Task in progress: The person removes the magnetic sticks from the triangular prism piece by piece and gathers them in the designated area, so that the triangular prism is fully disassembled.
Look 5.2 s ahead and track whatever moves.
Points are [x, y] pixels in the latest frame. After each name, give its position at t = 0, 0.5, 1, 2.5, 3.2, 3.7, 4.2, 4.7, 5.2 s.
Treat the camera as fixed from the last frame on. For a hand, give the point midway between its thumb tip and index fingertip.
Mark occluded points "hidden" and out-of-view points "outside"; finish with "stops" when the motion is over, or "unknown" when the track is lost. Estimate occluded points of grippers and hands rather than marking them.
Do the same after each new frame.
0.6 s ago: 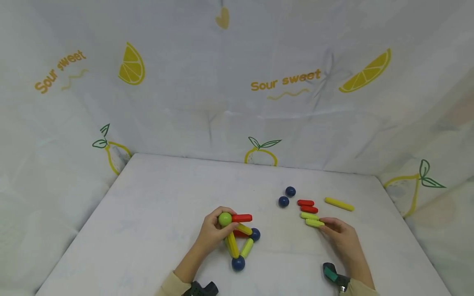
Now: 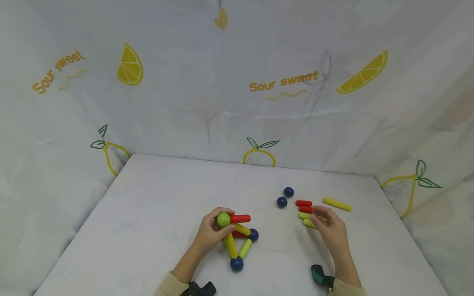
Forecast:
short red magnetic stick: [240, 219] [240, 219] [241, 218] [317, 229] stops
right hand: [316, 212] [255, 219] [248, 219] [325, 229] [327, 226] [307, 218] [254, 223] [244, 229] [248, 223]

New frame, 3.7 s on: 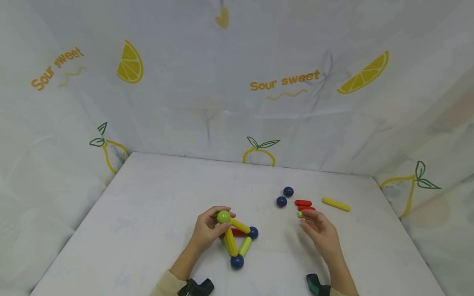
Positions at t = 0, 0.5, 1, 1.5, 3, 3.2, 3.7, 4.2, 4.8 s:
long yellow magnetic stick: [240, 225] [240, 225] [239, 226] [243, 221] [341, 209] [340, 211] stops
dark blue magnetic ball: [253, 233] [254, 236] [254, 230] [252, 244] stops
right hand: [306, 218] [254, 223] [244, 228] [248, 223] [353, 211] [355, 212] [357, 213] [362, 211] [282, 221]

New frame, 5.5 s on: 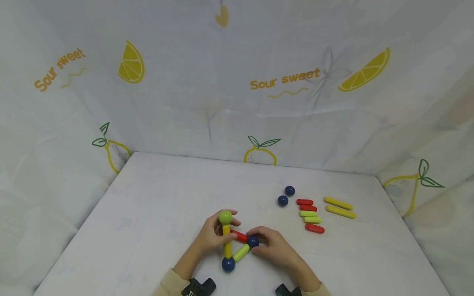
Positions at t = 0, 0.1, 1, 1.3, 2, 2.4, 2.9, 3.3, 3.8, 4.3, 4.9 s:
dark blue magnetic ball: [253, 242] [253, 242] [257, 242] [259, 241] [270, 219] [291, 209] stops
light-green magnetic ball: [225, 217] [225, 217] [225, 218] [226, 218] [225, 219] [226, 218] [226, 218] [226, 219] [230, 222] [234, 224] [250, 215]
long yellow magnetic stick: [227, 241] [227, 242] [228, 242] [229, 242] [229, 242] [230, 243] [230, 242] [228, 242] [227, 245] [228, 247] [235, 227]
magnetic stick-and-ball structure: [236, 247] [236, 248] [237, 248] [237, 248] [237, 248] [238, 248] [238, 248] [236, 250] [232, 255] [232, 258] [236, 241]
left hand: [241, 225] [242, 227] [244, 228] [244, 229] [244, 229] [244, 229] [243, 229] [243, 228] [245, 231] [247, 234] [247, 226]
right hand: [254, 243] [254, 243] [255, 245] [257, 244] [274, 219] [295, 207] [296, 208] [299, 206] [259, 216] [240, 224] [254, 215]

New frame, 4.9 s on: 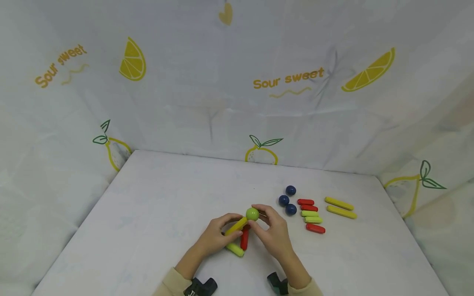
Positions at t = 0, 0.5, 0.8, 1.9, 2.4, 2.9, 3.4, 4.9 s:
light-green magnetic ball: [252, 215] [260, 212] [261, 210] [301, 203] [305, 191] [302, 191] [303, 192] [306, 191]
long yellow magnetic stick: [236, 227] [244, 222] stops
right hand: [256, 215] [264, 211] [264, 211] [306, 202] [312, 189] [308, 190] [310, 190] [268, 213]

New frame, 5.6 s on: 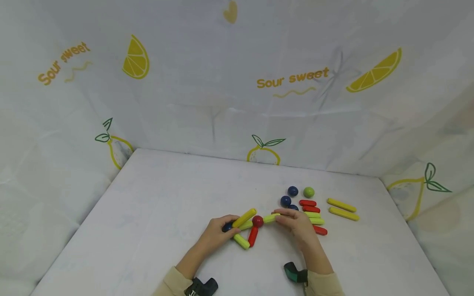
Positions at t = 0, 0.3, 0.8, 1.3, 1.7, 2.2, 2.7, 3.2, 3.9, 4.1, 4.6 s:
short light-green magnetic stick: [271, 218] [271, 218] [271, 222] [270, 221] [267, 222] [271, 220] [308, 229] [319, 239] stops
right hand: [280, 215] [281, 214] [281, 218] [280, 218] [278, 218] [282, 216] [316, 226] [328, 238] [338, 234] [331, 225] [257, 216]

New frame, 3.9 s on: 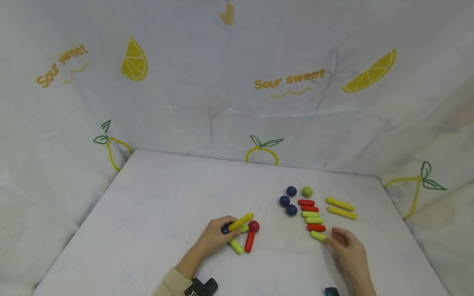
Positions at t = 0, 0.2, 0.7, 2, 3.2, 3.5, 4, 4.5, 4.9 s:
long yellow magnetic stick: [241, 222] [240, 222] [241, 223] [337, 211] [347, 222] stops
magnetic stick-and-ball structure: [241, 237] [242, 238] [241, 238] [242, 237] [242, 237] [242, 235] [242, 229] [242, 226] [242, 224]
right hand: [337, 233] [329, 224] [256, 216] [351, 210] [370, 223] [364, 214] [298, 212] [254, 235] [250, 238]

